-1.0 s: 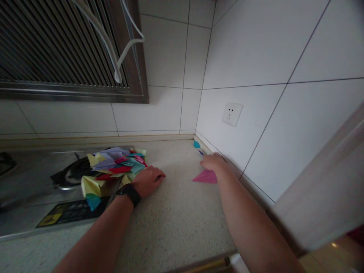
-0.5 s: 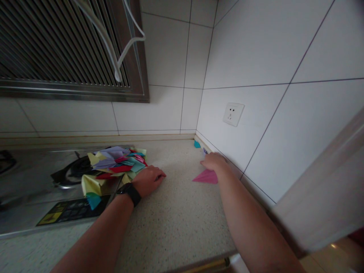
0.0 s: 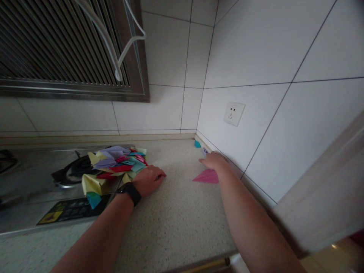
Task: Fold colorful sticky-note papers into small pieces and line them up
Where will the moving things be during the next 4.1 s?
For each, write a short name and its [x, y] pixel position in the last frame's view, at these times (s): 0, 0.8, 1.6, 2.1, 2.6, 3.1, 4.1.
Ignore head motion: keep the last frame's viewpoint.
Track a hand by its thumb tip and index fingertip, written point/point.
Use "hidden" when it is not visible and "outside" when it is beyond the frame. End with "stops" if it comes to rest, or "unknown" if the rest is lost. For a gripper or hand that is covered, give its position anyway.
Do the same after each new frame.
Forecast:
right hand: [199, 160]/[208, 158] [199, 161]/[207, 158] [198, 160]/[208, 158] [197, 161]/[207, 158] [198, 160]/[207, 158] [199, 161]/[206, 159] [194, 163]/[201, 162]

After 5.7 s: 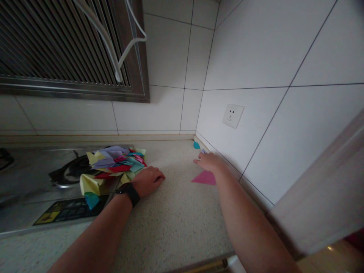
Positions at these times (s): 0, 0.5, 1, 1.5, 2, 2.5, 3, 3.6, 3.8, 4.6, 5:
pink paper airplane: [205, 178] [207, 178] [204, 170] [202, 170] [200, 173] stops
left hand: [163, 178]/[165, 180] [163, 179]/[165, 180] [163, 179]/[165, 180] [162, 179]/[165, 179] [161, 177]/[164, 176] [153, 169]/[155, 165] [133, 165]/[136, 160] [138, 163]/[143, 157] [138, 162]/[142, 160] [158, 164]/[161, 161] [166, 167]/[164, 163]
right hand: [194, 162]/[200, 160] [212, 176]/[208, 172] [212, 168]/[208, 167] [210, 166]/[206, 164] [190, 152]/[190, 155] [171, 172]/[166, 172] [171, 173]/[167, 173] [170, 175]/[166, 175] [170, 175]/[166, 176] [172, 158]/[167, 164] [169, 163]/[169, 164]

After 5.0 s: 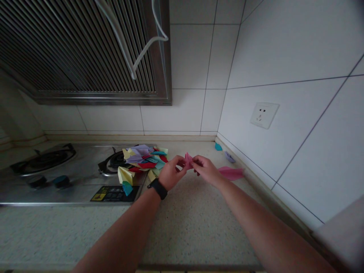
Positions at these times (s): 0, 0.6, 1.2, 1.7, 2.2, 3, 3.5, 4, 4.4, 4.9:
small pink folded paper: [188, 161] [187, 167] [188, 168] [189, 169] [188, 165] [187, 170] [188, 173] [189, 168] stops
left hand: [188, 167]/[187, 163] [185, 166]/[185, 166] [186, 166]/[185, 168] [185, 165]/[184, 167] [186, 167]/[184, 169] [188, 176]/[185, 177] [187, 175]/[184, 177] [185, 171]/[184, 174] [183, 166]/[182, 170] [180, 163]/[180, 168]
right hand: [191, 163]/[191, 164] [190, 168]/[190, 167] [189, 167]/[189, 169] [190, 166]/[190, 168] [191, 165]/[189, 168] [190, 165]/[189, 168] [191, 170]/[192, 174] [193, 166]/[195, 170] [196, 168]/[196, 164] [195, 173]/[193, 168]

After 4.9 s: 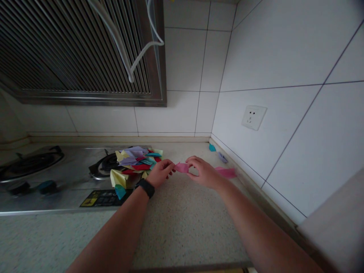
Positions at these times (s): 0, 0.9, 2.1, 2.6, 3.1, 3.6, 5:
small pink folded paper: [182, 168] [194, 152] [206, 149] [208, 147] [212, 148] stops
left hand: [175, 165]/[175, 169] [178, 164]/[180, 166] [185, 173]/[185, 178] [184, 173]/[184, 178] [184, 173]/[184, 178] [184, 174]/[184, 178] [179, 181]/[180, 185]
right hand: [189, 174]/[187, 169] [199, 158]/[200, 155] [206, 150]/[209, 149] [210, 147]/[210, 143] [211, 145]/[214, 141] [212, 149]/[212, 148] [179, 176]/[173, 174]

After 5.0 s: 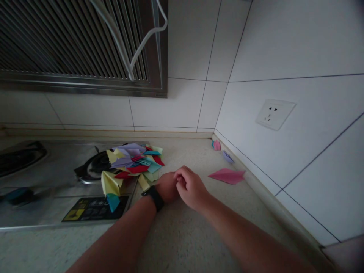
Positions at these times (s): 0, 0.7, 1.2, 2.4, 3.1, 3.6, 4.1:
light blue paper airplane: hidden hidden [155, 158] [155, 158] [175, 162] [180, 164] [179, 161]
left hand: [182, 185]/[182, 189] [172, 169]/[172, 170] [151, 168]/[157, 162] [147, 155]/[150, 154] [166, 157]/[167, 156] [181, 168]/[180, 163] [182, 171]/[184, 167]
right hand: [183, 182]/[176, 180] [186, 175]/[181, 173] [186, 175]/[182, 173] [185, 178]/[181, 177] [180, 177]/[182, 165] [184, 171]/[183, 171] [187, 165]/[192, 161]

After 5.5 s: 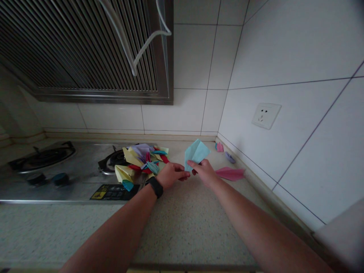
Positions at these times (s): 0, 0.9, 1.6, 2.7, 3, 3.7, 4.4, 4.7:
light blue paper airplane: [196, 154] [197, 154] [199, 156] [188, 147] [190, 149] [191, 153] [188, 155] [189, 156]
left hand: [191, 173]/[189, 176] [188, 169]/[187, 168] [183, 163]/[183, 164] [180, 160]/[177, 162] [182, 162]/[179, 163] [180, 160]/[179, 158] [180, 160]/[180, 165] [179, 160]/[180, 164]
right hand: [189, 162]/[190, 167] [194, 158]/[193, 160] [196, 158]/[193, 155] [192, 160]/[192, 162] [191, 160]/[191, 162] [191, 161]/[189, 158] [196, 158]/[195, 150] [200, 155]/[201, 148]

